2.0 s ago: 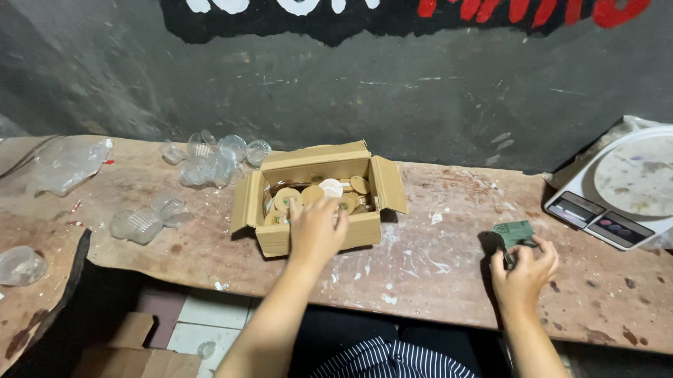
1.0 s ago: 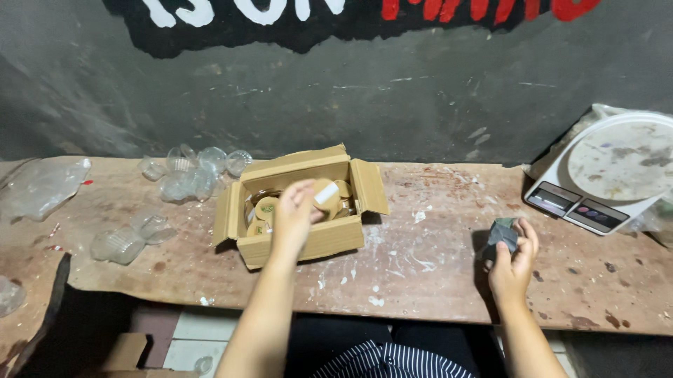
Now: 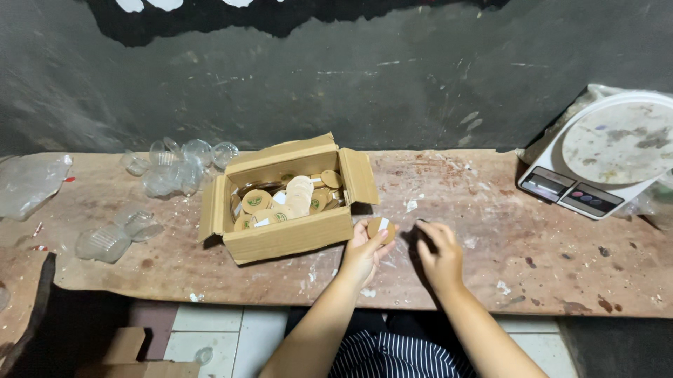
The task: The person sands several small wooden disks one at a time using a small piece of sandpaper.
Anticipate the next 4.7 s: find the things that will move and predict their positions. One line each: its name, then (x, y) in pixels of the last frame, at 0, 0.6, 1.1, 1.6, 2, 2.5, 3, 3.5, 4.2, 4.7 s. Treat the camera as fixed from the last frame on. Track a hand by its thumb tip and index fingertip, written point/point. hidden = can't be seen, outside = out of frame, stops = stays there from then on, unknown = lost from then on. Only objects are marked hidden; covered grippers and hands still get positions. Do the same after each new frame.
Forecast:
small round wooden disk: (381, 230) (385, 231) (375, 248) (390, 239) (390, 245) (384, 242) (384, 241) (379, 236) (381, 236) (385, 239)
folded grey-green sandpaper: (419, 233) (419, 242) (415, 249) (424, 246) (420, 251) (412, 258) (408, 259) (402, 258) (406, 258) (410, 256)
left hand: (388, 229)/(377, 220) (386, 236)/(390, 223) (379, 230)/(379, 220) (394, 235)/(388, 223) (396, 241)/(387, 232) (391, 239)/(383, 230) (391, 240)/(382, 226) (389, 236)/(382, 226) (390, 238)/(386, 229) (395, 241)/(390, 227)
right hand: (419, 240)/(417, 224) (418, 245)/(419, 236) (411, 246)/(410, 236) (413, 242)/(411, 239) (415, 247)/(409, 242) (414, 255)/(401, 251) (412, 255)/(399, 249) (404, 256)/(394, 245) (406, 254)/(396, 243) (411, 250)/(401, 241)

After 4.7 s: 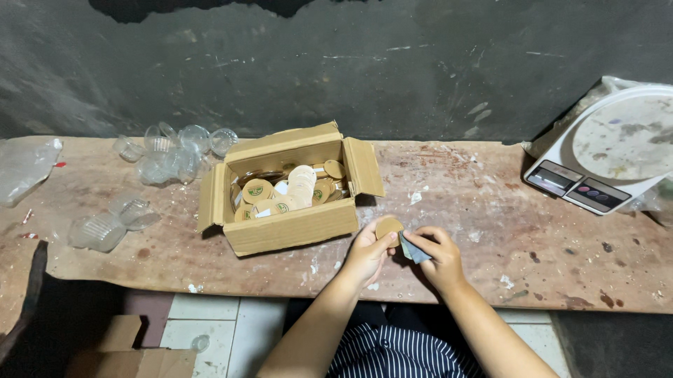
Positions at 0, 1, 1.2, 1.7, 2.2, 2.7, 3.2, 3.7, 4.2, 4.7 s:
left hand: (399, 234)/(394, 220) (395, 231)/(392, 224) (396, 232)/(394, 222) (397, 237)/(397, 229) (399, 239)/(398, 231) (394, 229)/(390, 227) (396, 229)/(391, 226) (393, 228)/(389, 227) (399, 230)/(394, 228) (402, 235)/(399, 234)

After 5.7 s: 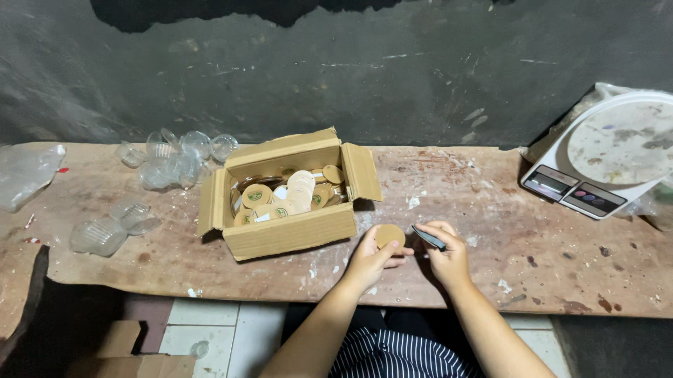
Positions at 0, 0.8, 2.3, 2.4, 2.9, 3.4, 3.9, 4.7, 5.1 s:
folded grey-green sandpaper: (428, 238) (435, 232) (407, 254) (409, 252) (409, 256) (411, 255) (408, 258) stops
left hand: (399, 242)/(394, 230) (395, 239)/(391, 230) (392, 238)/(389, 215) (392, 240)/(391, 217) (392, 242)/(394, 221) (391, 237)/(390, 227) (382, 232)/(384, 233) (386, 239)/(388, 240) (389, 237)/(387, 229)
right hand: (422, 237)/(416, 226) (429, 228)/(429, 232) (411, 254)/(403, 241) (414, 251)/(405, 239) (415, 254)/(401, 245) (420, 253)/(405, 242) (418, 258)/(400, 246) stops

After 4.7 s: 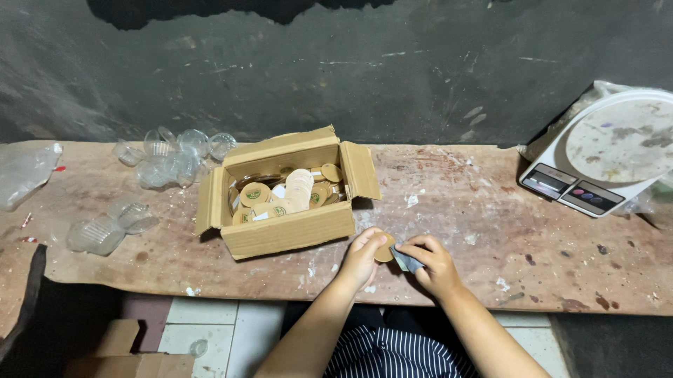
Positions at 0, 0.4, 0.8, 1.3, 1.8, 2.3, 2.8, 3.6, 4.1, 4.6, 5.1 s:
small round wooden disk: (384, 248) (382, 241) (384, 240) (385, 239) (388, 243) (385, 235) (385, 232) (387, 237) (388, 237) (391, 242) (385, 242)
left hand: (385, 238)/(386, 239) (388, 235)/(385, 228) (394, 238)/(387, 226) (394, 238)/(390, 222) (394, 237)/(392, 221) (393, 241)/(373, 212) (392, 233)/(388, 227) (394, 239)/(393, 233) (393, 239)/(392, 235) (398, 243)/(397, 239) (390, 241)/(392, 232)

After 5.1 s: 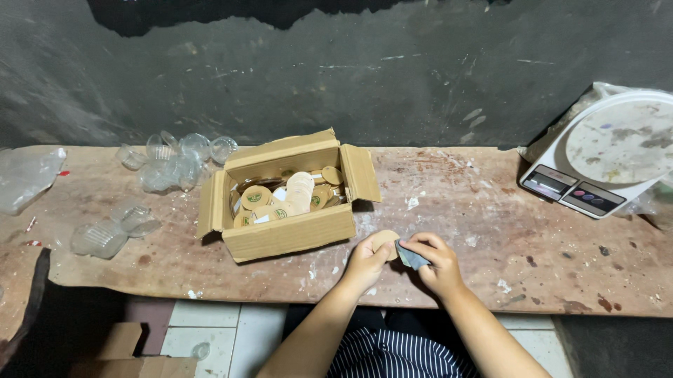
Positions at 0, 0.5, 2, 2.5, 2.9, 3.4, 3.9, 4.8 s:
small round wooden disk: (385, 244) (382, 243) (395, 250) (393, 239) (391, 234) (390, 235) (394, 241) (400, 251)
folded grey-green sandpaper: (411, 255) (409, 262) (420, 250) (428, 238) (418, 248) (414, 254) (420, 250) (422, 250)
left hand: (390, 243)/(393, 234) (386, 242)/(388, 233) (401, 251)/(403, 237) (398, 244)/(385, 220) (395, 240)/(386, 217) (391, 238)/(385, 219) (393, 242)/(393, 225) (393, 242)/(400, 232)
right hand: (420, 256)/(401, 245) (415, 259)/(396, 250) (425, 255)/(408, 238) (424, 238)/(415, 229) (419, 251)/(409, 237) (420, 253)/(403, 241) (425, 251)/(407, 237) (428, 252)/(410, 236)

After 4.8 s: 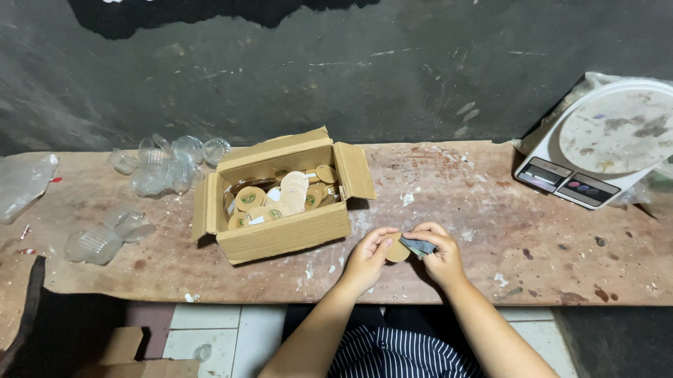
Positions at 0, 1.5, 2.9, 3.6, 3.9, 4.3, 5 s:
small round wooden disk: (395, 248) (388, 239) (425, 207) (432, 208) (441, 191) (451, 207) (443, 212)
folded grey-green sandpaper: (417, 246) (423, 239) (455, 213) (457, 216) (447, 218) (436, 219) (464, 203)
right hand: (424, 248)/(405, 233) (423, 246)/(411, 229) (439, 213)/(452, 210) (457, 213)/(460, 205) (450, 213)/(445, 209) (436, 218)/(439, 210) (442, 203)/(460, 191)

